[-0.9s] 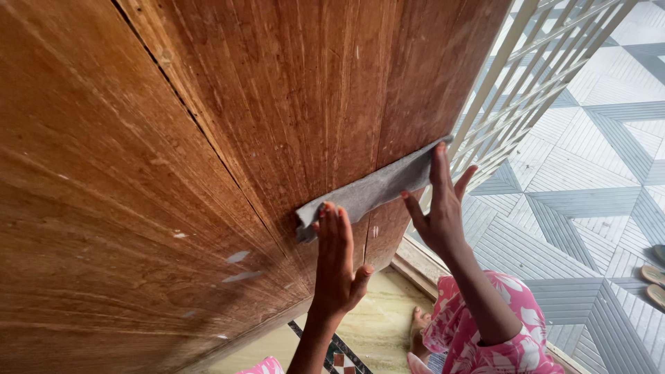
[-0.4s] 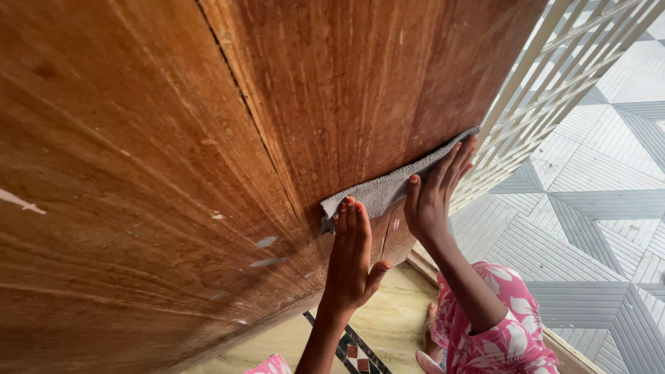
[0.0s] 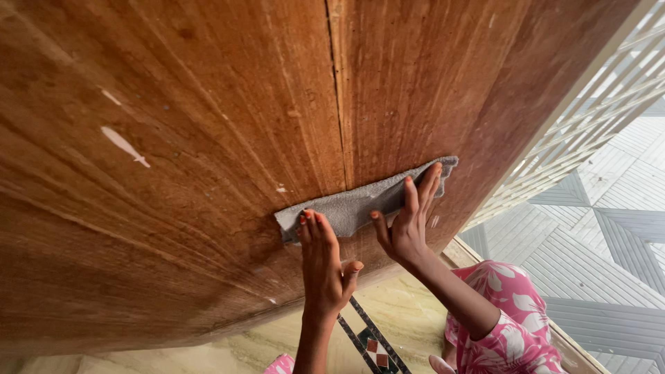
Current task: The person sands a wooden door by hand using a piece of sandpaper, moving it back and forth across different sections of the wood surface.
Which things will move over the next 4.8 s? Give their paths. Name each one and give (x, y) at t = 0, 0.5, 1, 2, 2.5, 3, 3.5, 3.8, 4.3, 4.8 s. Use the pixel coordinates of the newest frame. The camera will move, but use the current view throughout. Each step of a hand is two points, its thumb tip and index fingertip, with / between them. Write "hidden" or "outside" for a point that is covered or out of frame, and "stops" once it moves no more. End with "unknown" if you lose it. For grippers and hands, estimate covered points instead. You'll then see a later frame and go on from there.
folded gray cloth: (364, 204) (253, 232) (272, 226) (433, 183) (354, 202) (258, 247) (309, 233) (374, 213) (415, 207) (376, 220)
left hand: (362, 264)/(321, 214) (259, 264)/(204, 239) (285, 244)/(224, 232) (425, 248)/(394, 199) (347, 255)/(309, 221) (264, 265)/(214, 253) (319, 256)/(278, 240) (371, 253)/(338, 225) (408, 260)/(388, 221) (366, 267)/(341, 236)
right hand: (375, 207)/(416, 180) (311, 268)/(316, 216) (330, 263)/(342, 206) (430, 189)/(493, 153) (352, 211)/(410, 175) (292, 270)/(310, 222) (350, 256)/(364, 214) (392, 237)/(429, 196) (419, 222)/(458, 188) (370, 232)/(417, 202)

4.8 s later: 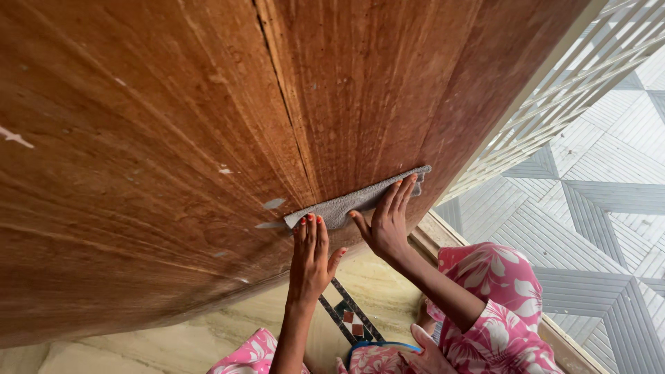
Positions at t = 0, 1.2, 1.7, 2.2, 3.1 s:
folded gray cloth: (356, 201) (313, 218) (391, 197) (370, 205) (244, 243)
left hand: (346, 249)/(320, 218) (321, 240)/(277, 228) (380, 241)/(362, 212) (362, 244)/(343, 216) (259, 254)/(207, 251)
right hand: (351, 214)/(397, 181) (346, 240)/(359, 201) (401, 212)/(435, 178) (375, 219)/(405, 188) (287, 276)/(282, 232)

